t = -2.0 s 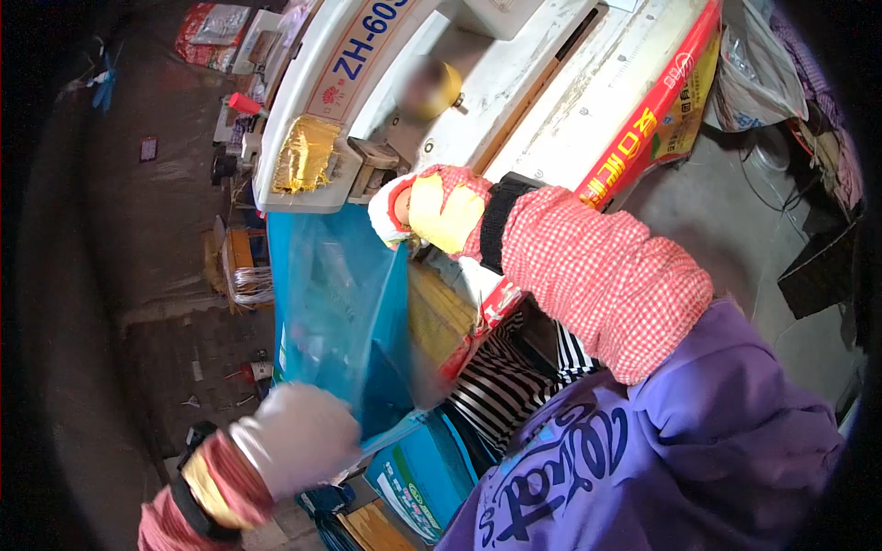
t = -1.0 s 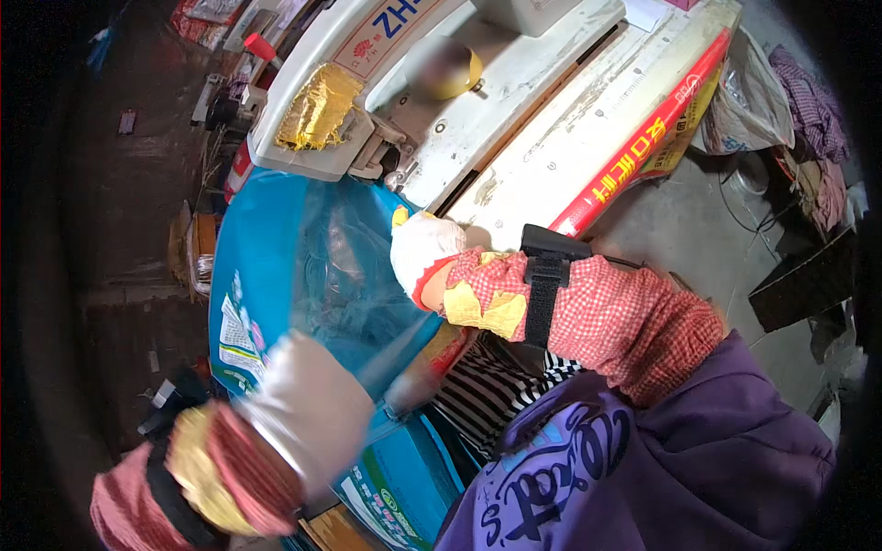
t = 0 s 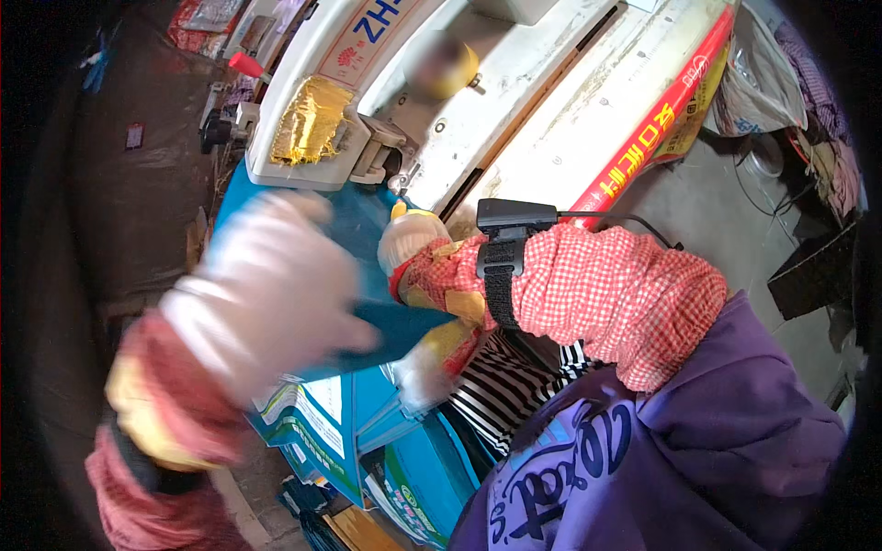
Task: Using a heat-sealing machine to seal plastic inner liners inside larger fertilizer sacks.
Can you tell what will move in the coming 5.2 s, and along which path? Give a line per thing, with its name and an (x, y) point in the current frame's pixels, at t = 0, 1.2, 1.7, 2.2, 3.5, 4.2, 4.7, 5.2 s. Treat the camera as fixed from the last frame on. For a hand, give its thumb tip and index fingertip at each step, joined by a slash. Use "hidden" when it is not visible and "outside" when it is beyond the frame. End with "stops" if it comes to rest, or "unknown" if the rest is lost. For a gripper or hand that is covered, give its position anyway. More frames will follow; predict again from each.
teal fertilizer sack with clear liner: (351, 275) (314, 302) (239, 282) (180, 344) (227, 374) (310, 415) (328, 441) (357, 504)
left hand: (357, 346)/(319, 325) (477, 439)/(479, 431) (405, 239)/(403, 240) (259, 392)/(254, 394) (294, 439)/(260, 427) (361, 481)/(358, 478) (377, 512)/(391, 505) outside
right hand: (396, 297)/(386, 294) (405, 249)/(414, 240) (398, 220)/(390, 213) (376, 234)/(361, 211) (418, 288)/(426, 266) (287, 302)/(281, 285) (361, 336)/(350, 329) (367, 389)/(369, 380)

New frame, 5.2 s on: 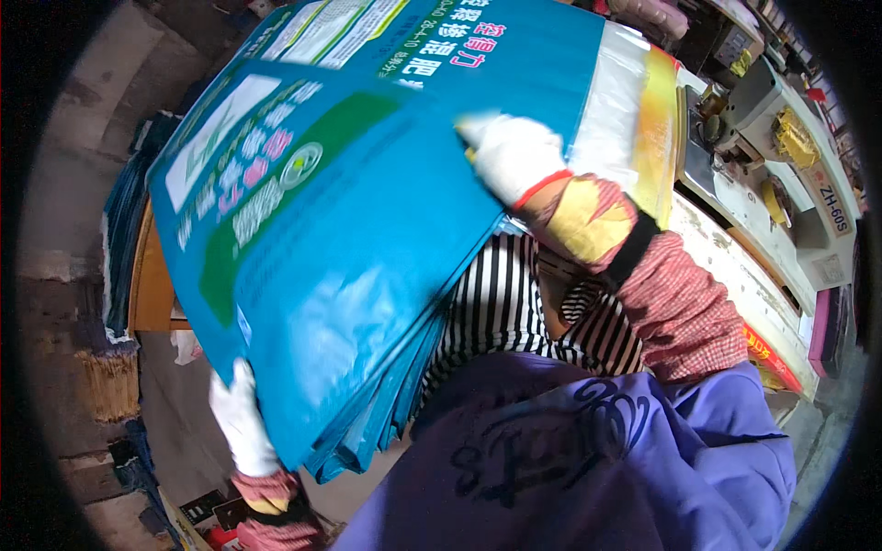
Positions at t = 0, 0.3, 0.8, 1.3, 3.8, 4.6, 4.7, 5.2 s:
teal fertilizer sack with clear liner: (310, 214) (286, 286) (317, 262) (306, 261) stops
teal fertilizer sack with clear liner: (448, 48) (448, 48) (448, 48) (460, 62) (437, 90) (534, 97) (548, 100) (535, 116)
left hand: (245, 359)/(248, 353) (323, 414)/(338, 413) (333, 372)/(306, 380) (571, 148)/(568, 121) (611, 64)/(620, 67) unknown
right hand: (473, 139)/(478, 136) (402, 228)/(414, 225) (488, 193)/(477, 182) (598, 229)/(576, 234) (490, 77)/(482, 68) (550, 231)/(548, 224) (644, 236)/(645, 218) (653, 202)/(648, 203)

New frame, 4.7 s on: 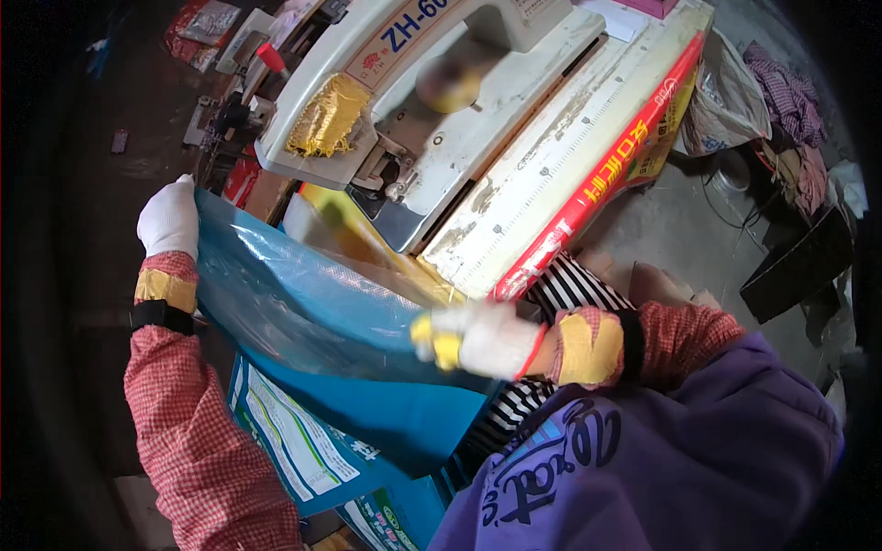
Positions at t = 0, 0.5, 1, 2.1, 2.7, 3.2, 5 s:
teal fertilizer sack with clear liner: (331, 358) (341, 370) (394, 398) (427, 345) (359, 306) (325, 252) (323, 310)
left hand: (181, 190)/(183, 188) (202, 181)/(199, 184) (301, 193)/(299, 187) (361, 222)/(365, 216) (265, 160)/(259, 146) (468, 310)/(486, 259) (479, 426)/(454, 426)
right hand: (432, 350)/(425, 331) (408, 326)/(418, 312) (439, 354)/(428, 338) (555, 314)/(582, 321) (405, 233)/(410, 229) (452, 215)/(430, 209) (415, 269)/(410, 247)

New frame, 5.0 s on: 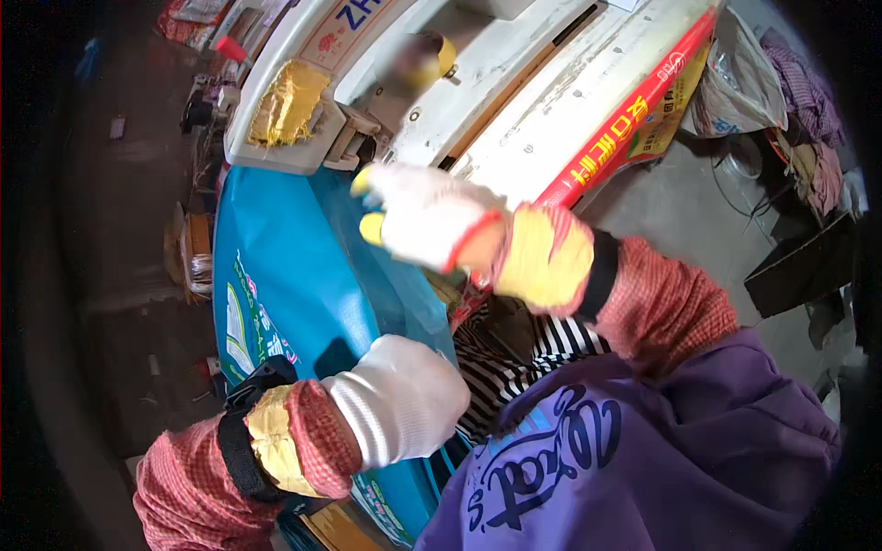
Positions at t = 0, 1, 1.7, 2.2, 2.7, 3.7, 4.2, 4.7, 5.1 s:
teal fertilizer sack with clear liner: (303, 296) (265, 273) (245, 244) (278, 253) (307, 286) (212, 269) (195, 319) (153, 355) (289, 340)
left hand: (440, 421)/(416, 419) (395, 371)/(368, 361) (385, 371)/(340, 350) (450, 371)/(436, 358) (413, 431)/(408, 419) (290, 357)/(289, 356) (260, 383)/(217, 361) (149, 436)/(123, 430) (328, 432)/(313, 419)
right hand: (379, 259)/(376, 236) (379, 224)/(386, 226) (410, 229)/(392, 233) (419, 192)/(410, 195) (405, 240)/(414, 233) (347, 219)/(339, 203) (270, 285)/(280, 273) (286, 160)/(298, 127) (408, 277)/(394, 272)

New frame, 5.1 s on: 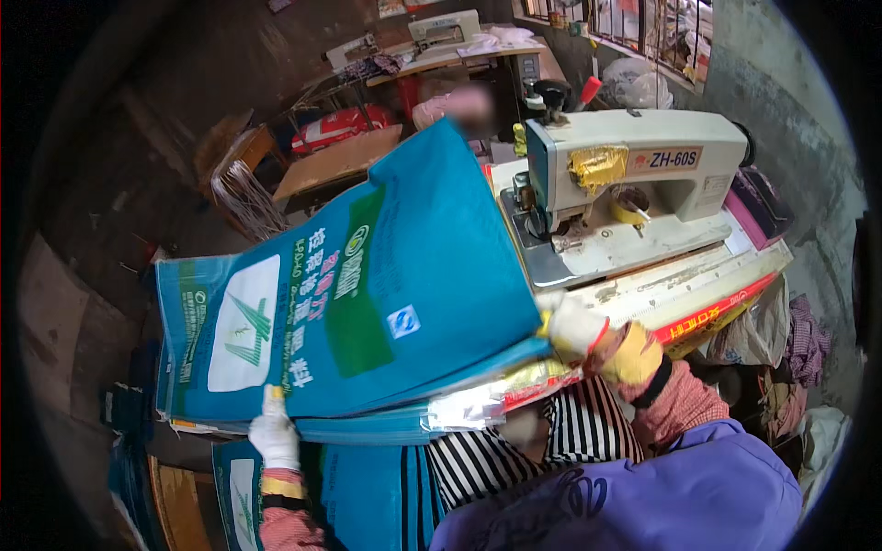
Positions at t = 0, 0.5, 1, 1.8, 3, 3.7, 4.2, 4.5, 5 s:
teal fertilizer sack with clear liner: (345, 303) (345, 350) (318, 381) (267, 409) (279, 447) (292, 544) (325, 512) (327, 508) (323, 519)
teal fertilizer sack with clear liner: (357, 220) (357, 220) (357, 220) (357, 220) (357, 220) (357, 220) (357, 220) (357, 220) (319, 318)
left hand: (276, 414)/(270, 390) (349, 485)/(326, 455) (378, 512)/(366, 490) outside/(364, 539) (325, 539)/(321, 530) outside outside (339, 528)/(332, 534) (452, 344)/(440, 339)
right hand: (528, 332)/(516, 322) (473, 385)/(460, 377) (437, 437)/(418, 434) (363, 440)/(339, 441) (417, 293)/(407, 279) (367, 463)/(370, 453) (435, 401)/(424, 391) (480, 419)/(482, 406) (493, 441)/(481, 435)

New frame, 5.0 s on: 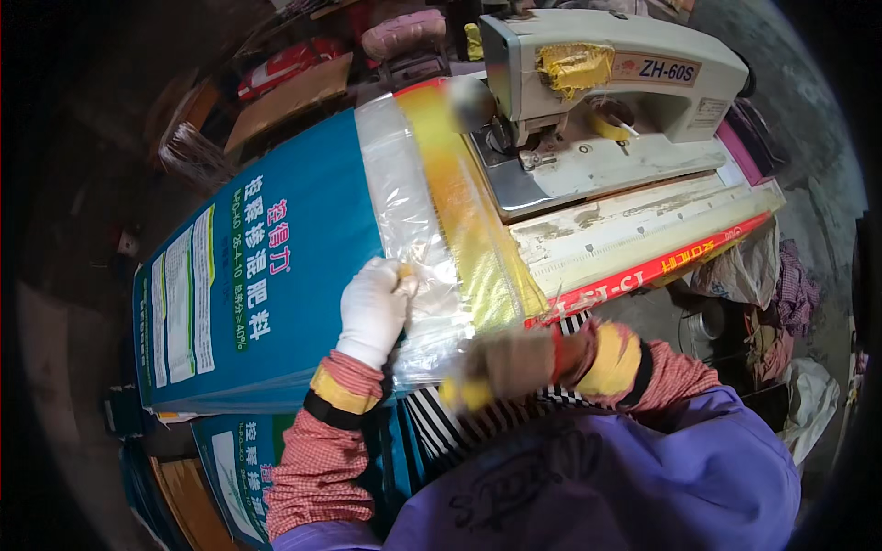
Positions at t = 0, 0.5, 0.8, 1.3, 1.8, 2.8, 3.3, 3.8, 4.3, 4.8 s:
teal fertilizer sack with clear liner: (276, 269) (271, 262) (265, 262) (284, 240) (277, 287) (269, 341) (265, 296) (306, 282) (313, 289) (299, 307)
left hand: (415, 283)/(401, 278) (415, 300)/(409, 294) (377, 224)/(369, 222) (264, 229)/(257, 239) (128, 354)/(128, 351) (341, 209)/(338, 202) (313, 26)/(308, 24) outside outside (356, 18)/(349, 23)
right hand: (469, 396)/(456, 387) (394, 209)/(405, 219) (344, 213)/(375, 212) (347, 335)/(344, 322) (364, 162)/(363, 176) (306, 322)/(297, 293) (382, 390)/(376, 376) (518, 352)/(518, 345) (541, 263)/(527, 215) (476, 287)/(465, 262)

